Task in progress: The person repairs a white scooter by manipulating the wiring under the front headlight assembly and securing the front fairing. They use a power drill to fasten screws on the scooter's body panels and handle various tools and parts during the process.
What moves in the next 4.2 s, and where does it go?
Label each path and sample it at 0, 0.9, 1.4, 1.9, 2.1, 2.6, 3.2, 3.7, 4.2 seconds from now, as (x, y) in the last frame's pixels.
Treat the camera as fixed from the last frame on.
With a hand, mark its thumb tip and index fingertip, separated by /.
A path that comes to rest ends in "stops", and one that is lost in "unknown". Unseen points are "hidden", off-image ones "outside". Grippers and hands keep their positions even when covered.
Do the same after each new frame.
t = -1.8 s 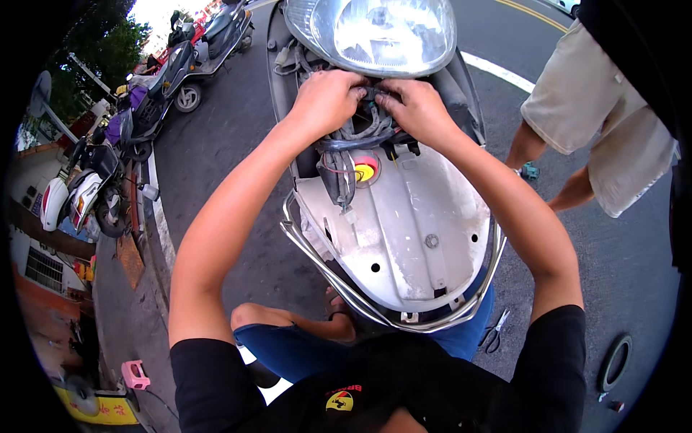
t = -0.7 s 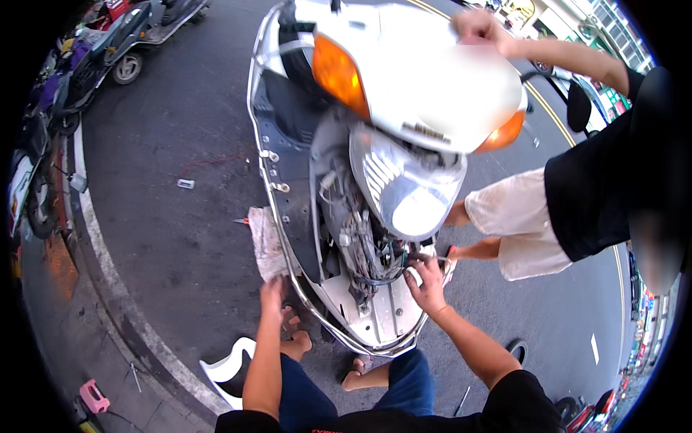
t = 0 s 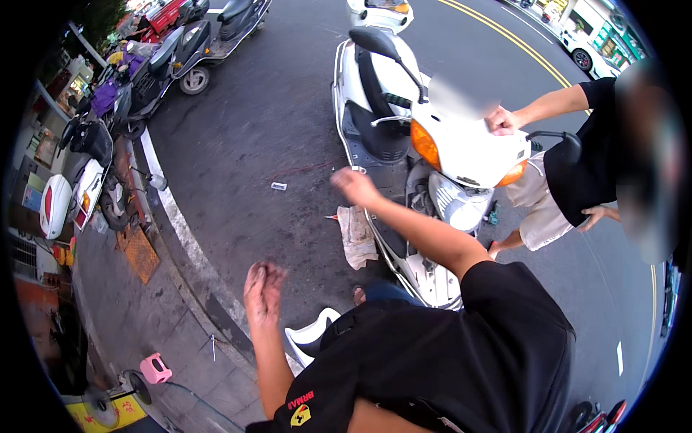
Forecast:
white scooter: (411, 157) (424, 177) (410, 175) (416, 173) (415, 173) (404, 171) (406, 175) (410, 165) (409, 168)
ignition key with key ring: hidden hidden (446, 173) (446, 173) (446, 173) (444, 198) (440, 199) (443, 201) (443, 194)
left hand: (261, 269)/(267, 259) (223, 270)/(227, 275) (235, 149)/(234, 152) (395, 128)/(396, 130) (437, 170)/(443, 170) (440, 200)/(441, 199) (433, 201)/(436, 202) (445, 199)/(439, 201) (437, 197)/(440, 198)
right hand: (333, 179)/(335, 179) (428, 110)/(422, 112) (476, 166)/(473, 177) (478, 182)/(493, 199) (475, 180)/(490, 196) (469, 178)/(482, 195) (467, 181)/(481, 198) (470, 169)/(486, 183) (465, 176)/(482, 190)

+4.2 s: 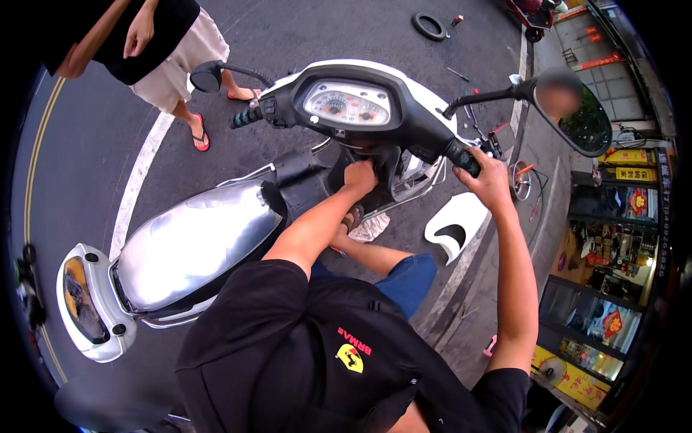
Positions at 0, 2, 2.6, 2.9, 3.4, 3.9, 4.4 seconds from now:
left hand: (376, 171)/(370, 165) (369, 164)/(364, 168) (368, 180)/(367, 168) (358, 180)/(359, 175) (357, 175)/(359, 172) stops

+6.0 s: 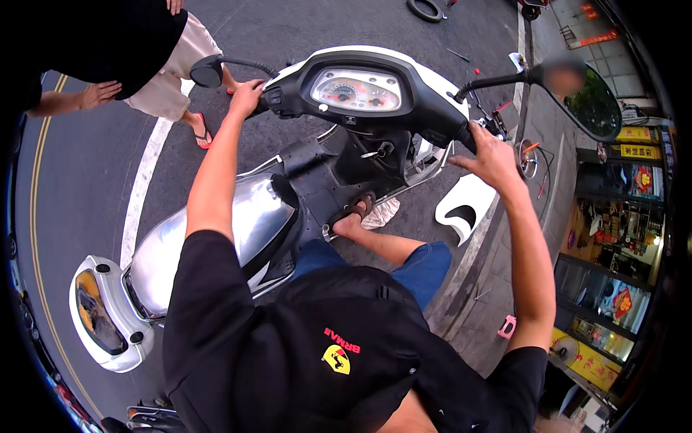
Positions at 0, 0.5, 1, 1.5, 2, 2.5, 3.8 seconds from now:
white scooter: (301, 186) (292, 188) (296, 184) (298, 188) (301, 188) (310, 190) (340, 188)
left hand: (256, 80)/(253, 78) (255, 86)/(251, 88) (258, 83)/(252, 86) (256, 84)/(251, 88) (250, 86)/(248, 85) (246, 83)/(245, 81) (379, 145)/(369, 147)
right hand: (453, 158)/(474, 126) (442, 145)/(468, 120) (445, 146)/(469, 121) (463, 154)/(469, 135) (465, 150)/(475, 133) (460, 143)/(471, 129) (457, 145)/(464, 128)

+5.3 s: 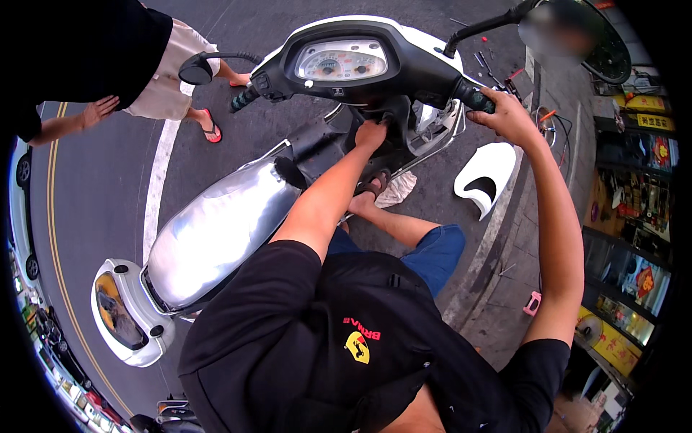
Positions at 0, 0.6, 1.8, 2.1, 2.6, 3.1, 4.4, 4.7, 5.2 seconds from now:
left hand: (387, 118)/(377, 124) (386, 120)/(374, 123) (383, 117)/(386, 125) (381, 121)/(384, 128) (369, 135)/(374, 130) (368, 130)/(367, 122) (412, 123)/(406, 119) (434, 108)/(434, 114) (439, 105)/(443, 120)
right hand: (472, 118)/(477, 104) (469, 116)/(477, 103) (471, 116)/(479, 108) (471, 115)/(478, 105) (469, 113)/(476, 100) (469, 114)/(476, 101) (475, 113)/(481, 87) stops

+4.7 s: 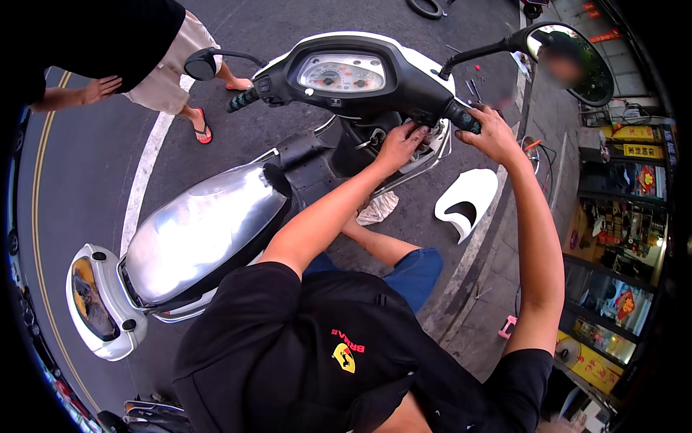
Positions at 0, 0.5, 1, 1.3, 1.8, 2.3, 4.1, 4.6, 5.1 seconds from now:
white scooter: (290, 175) (289, 181) (291, 179) (290, 182) (298, 188) (312, 180) stops
orange-handled pliers: hidden hidden hidden hidden (347, 232) (347, 232) (347, 232) (339, 228) (396, 263)
left hand: (426, 129)/(425, 135) (431, 126)/(433, 141) (431, 125)/(422, 138) (357, 165)/(354, 169) (321, 227)/(323, 229) (245, 198)/(239, 196) unknown
right hand: (462, 135)/(470, 111) (464, 135)/(471, 114) (465, 132)/(472, 113) (455, 130)/(463, 116) (454, 125)/(467, 104) (460, 135)/(442, 137) (381, 247)/(381, 250) (339, 234)/(343, 228) (404, 262)/(404, 263)

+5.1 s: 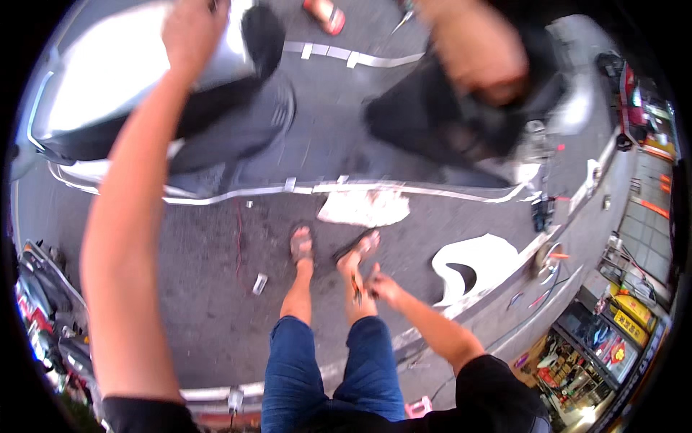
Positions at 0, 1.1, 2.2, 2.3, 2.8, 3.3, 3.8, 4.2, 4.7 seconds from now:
orange-handled pliers: (360, 290) (577, 241) (548, 156) (546, 155) (529, 152) (516, 151) (510, 149) stops
left hand: (226, 33)/(219, 29) (513, 221)/(508, 216) (507, 128)/(481, 128) (509, 126)/(483, 125) (481, 116)/(478, 118) (483, 113)/(475, 111) (481, 111)/(475, 110) (473, 113)/(470, 111) (465, 113)/(472, 116)
right hand: (370, 293)/(369, 294) (579, 261)/(571, 258) (549, 143)/(544, 150) (546, 140)/(541, 148) (536, 135)/(534, 146) (532, 133)/(530, 144) (531, 126)/(525, 140) stops

